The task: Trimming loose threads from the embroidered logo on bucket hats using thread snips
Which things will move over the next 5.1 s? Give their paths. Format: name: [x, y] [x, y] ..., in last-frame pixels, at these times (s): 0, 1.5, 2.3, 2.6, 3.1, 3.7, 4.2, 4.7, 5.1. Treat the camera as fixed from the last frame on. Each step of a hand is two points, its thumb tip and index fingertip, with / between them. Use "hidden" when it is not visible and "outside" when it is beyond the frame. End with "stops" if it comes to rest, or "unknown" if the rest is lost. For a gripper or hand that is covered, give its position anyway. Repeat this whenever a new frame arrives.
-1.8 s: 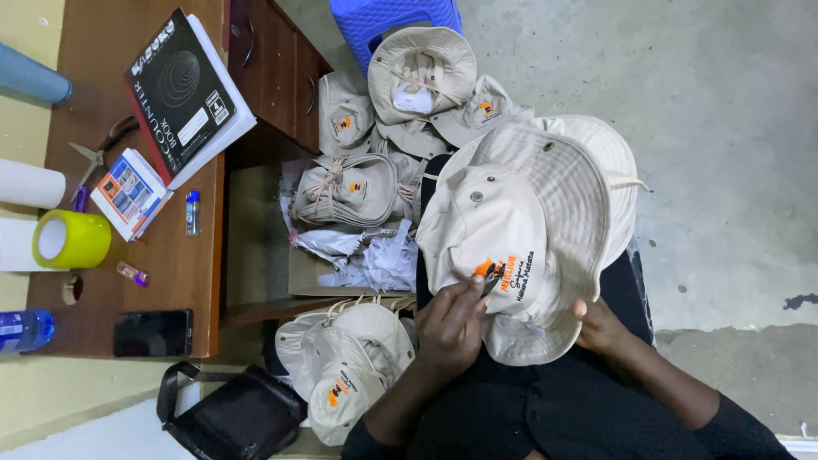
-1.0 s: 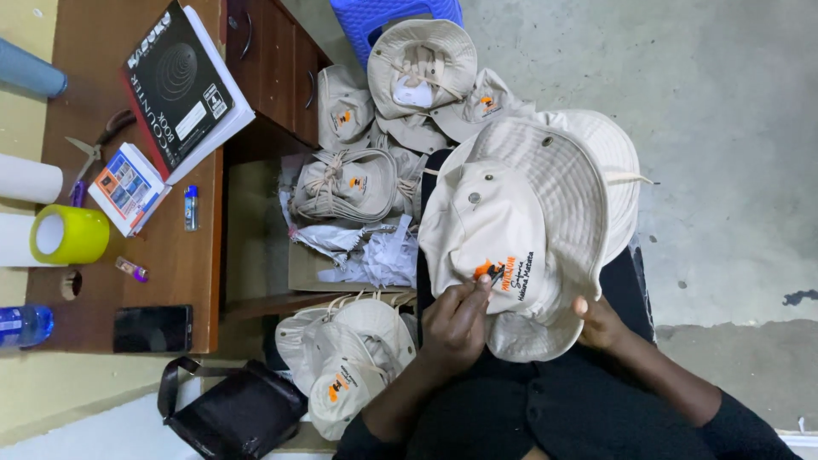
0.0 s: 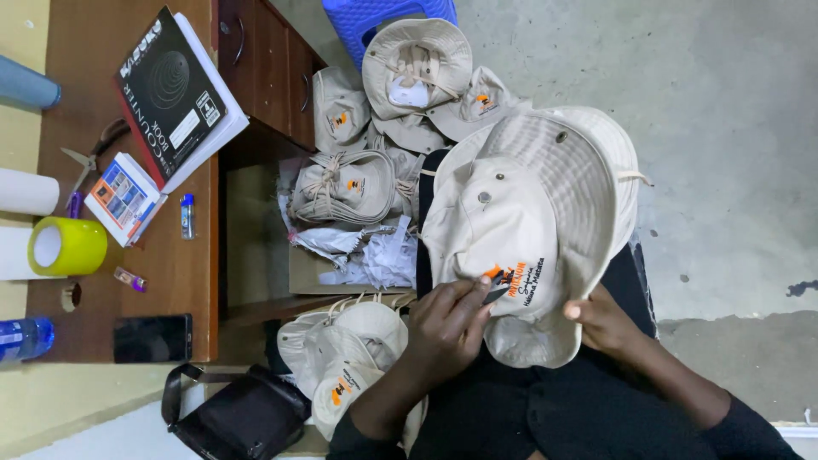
thread snips: [488, 296] [491, 286] [489, 284] [489, 283] [452, 280] [478, 279] stops
left hand: [483, 303]/[487, 282] [494, 293]/[499, 277] [493, 288]/[495, 276] [490, 285]/[499, 276] [472, 298]/[496, 283] [483, 286]/[491, 271] stops
right hand: [569, 312]/[540, 258] [549, 296]/[531, 247] [539, 303]/[523, 262] [540, 302]/[523, 263] [549, 279]/[530, 251] [542, 256]/[526, 249] [544, 259]/[528, 252] [546, 259]/[529, 253] [540, 255]/[529, 252]

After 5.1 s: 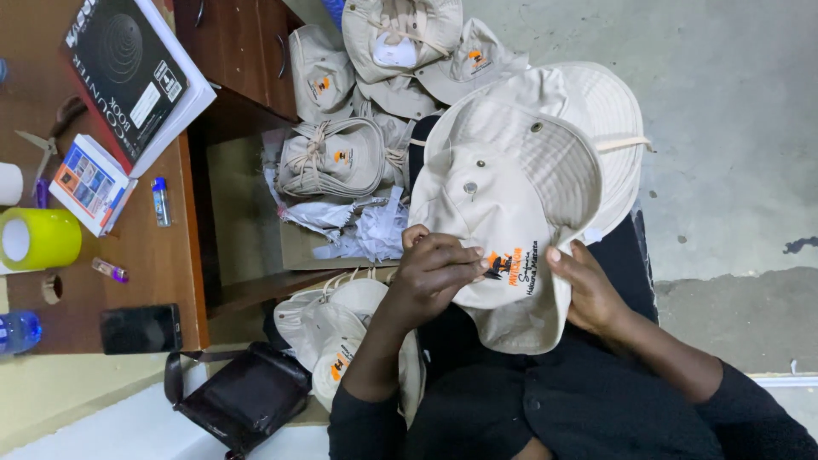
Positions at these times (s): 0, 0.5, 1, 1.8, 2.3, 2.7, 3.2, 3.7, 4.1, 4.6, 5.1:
left hand: [482, 273]/[485, 274] [484, 268]/[488, 254] [486, 268]/[494, 261] [484, 287]/[482, 267] [493, 286]/[487, 266] [491, 287]/[487, 266] [490, 277]/[491, 265] [491, 274]/[490, 267] [487, 269]/[493, 268] [489, 277]/[490, 267] [487, 277]/[488, 266]
right hand: [539, 239]/[527, 233] [529, 253]/[516, 242] [526, 253]/[522, 254] [539, 250]/[516, 237] [542, 246]/[519, 238] [539, 248]/[517, 235] [541, 244]/[520, 247] [537, 247]/[528, 252] [531, 250]/[528, 249] stops

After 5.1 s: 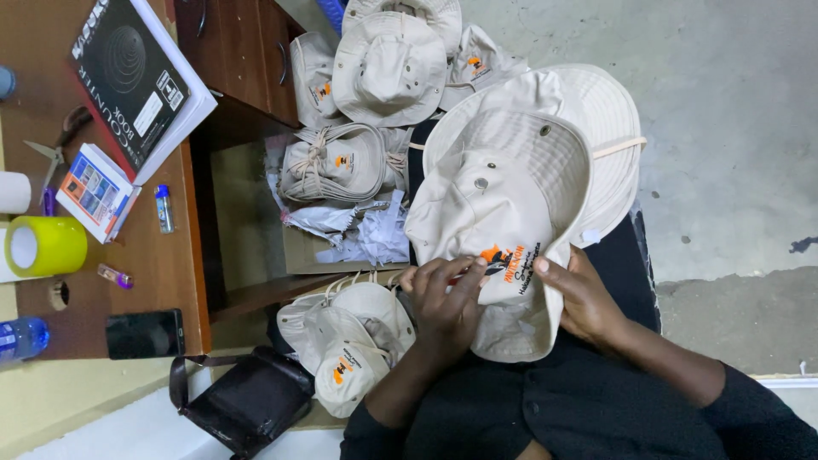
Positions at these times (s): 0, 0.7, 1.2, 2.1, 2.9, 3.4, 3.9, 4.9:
right hand: [526, 253]/[523, 252] [525, 255]/[528, 256] [522, 259]/[523, 253] [522, 254]/[528, 257] [520, 252]/[521, 251] [523, 252]/[520, 248] [518, 253]/[512, 245] [520, 253]/[507, 236]

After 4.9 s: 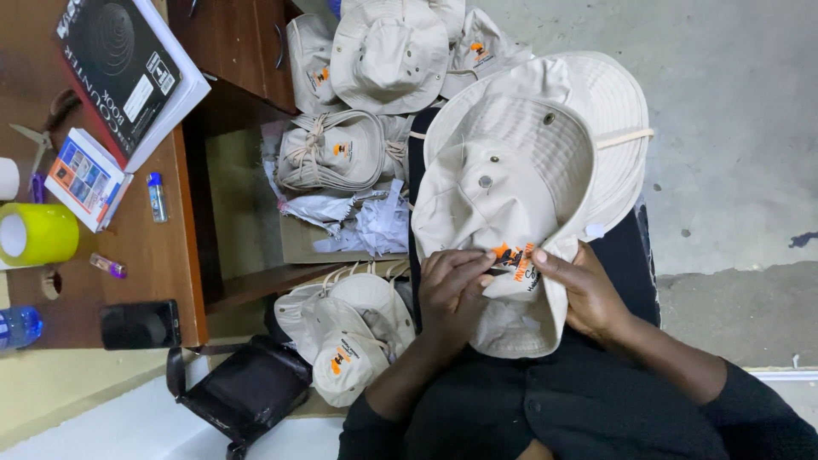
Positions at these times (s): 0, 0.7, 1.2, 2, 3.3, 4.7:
left hand: [489, 271]/[495, 249] [490, 267]/[495, 260] [491, 275]/[490, 254] [490, 274]/[493, 252] [489, 273]/[493, 246] [491, 254]/[493, 250]
right hand: [525, 249]/[511, 230] [518, 258]/[510, 239] [516, 251]/[526, 250] [520, 247]/[531, 246] stops

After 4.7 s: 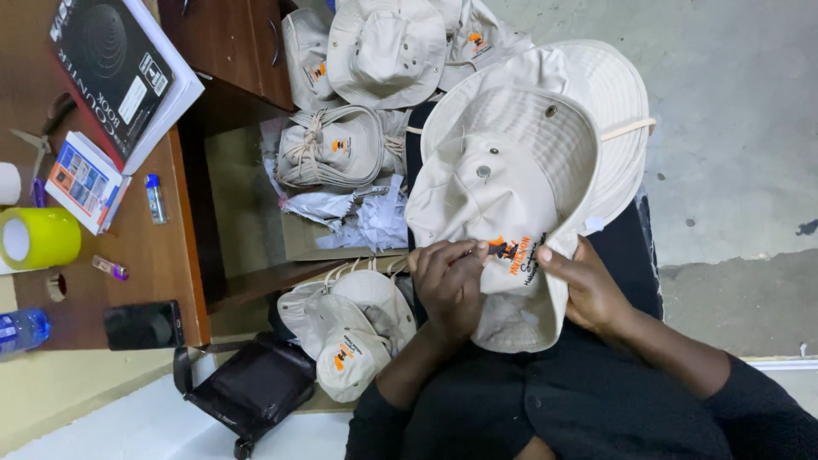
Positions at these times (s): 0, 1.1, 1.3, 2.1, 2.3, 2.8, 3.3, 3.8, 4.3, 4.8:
beige bucket hat with embroidered logo: [505, 213] [503, 223] [501, 224] [497, 229] [497, 228] [502, 225] stops
left hand: [487, 252]/[489, 247] [490, 276]/[492, 256] [491, 280]/[495, 258] [490, 269]/[492, 255] stops
right hand: [518, 247]/[523, 239] [553, 247]/[520, 226] [549, 241]/[525, 225] [529, 235]/[508, 228] [525, 226]/[498, 223] [532, 227]/[505, 230] [533, 230]/[508, 220] [535, 231]/[510, 210] [537, 229]/[512, 212] [534, 231]/[509, 221]

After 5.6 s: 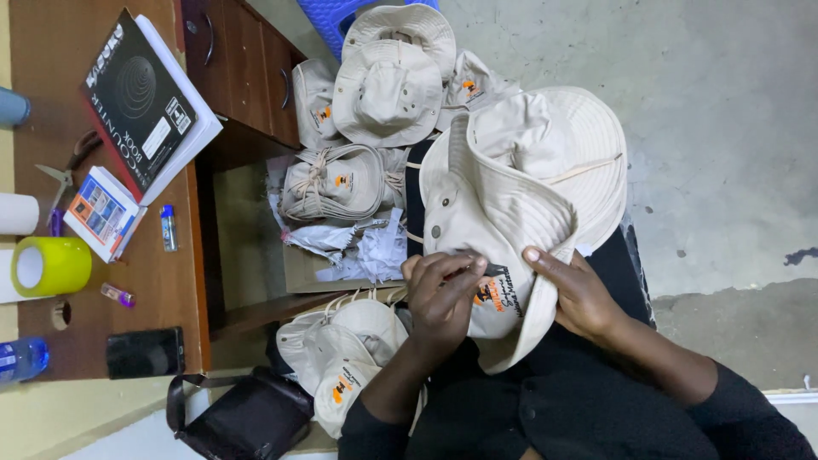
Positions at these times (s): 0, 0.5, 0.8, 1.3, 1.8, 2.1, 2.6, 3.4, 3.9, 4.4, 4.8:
beige bucket hat with embroidered logo: [495, 243] [499, 242] [500, 235] [500, 230] [503, 229] [502, 232] [502, 231] [501, 236] [505, 224] [513, 241] [507, 243]
thread snips: [478, 271] [487, 270] [489, 296] [485, 293] [489, 294] [485, 292] [484, 289] [405, 266] [404, 288] [473, 303] [478, 305]
left hand: [490, 275]/[489, 262] [494, 273]/[494, 259] [498, 301]/[496, 278] [492, 304]/[491, 281] [499, 299]/[497, 280] [493, 293]/[493, 285] [489, 287]/[493, 285] [441, 291]/[449, 259] [428, 272]/[403, 238] [487, 316]/[500, 285] [490, 318]/[502, 286]
right hand: [522, 250]/[499, 240] [530, 250]/[509, 237] [523, 268]/[513, 249] [516, 262]/[509, 250] [520, 259]/[514, 244] [516, 261]/[508, 248] [516, 263]/[510, 251] [540, 271]/[531, 280] [552, 267]/[544, 269] [537, 276]/[528, 261] [516, 272]/[512, 254]

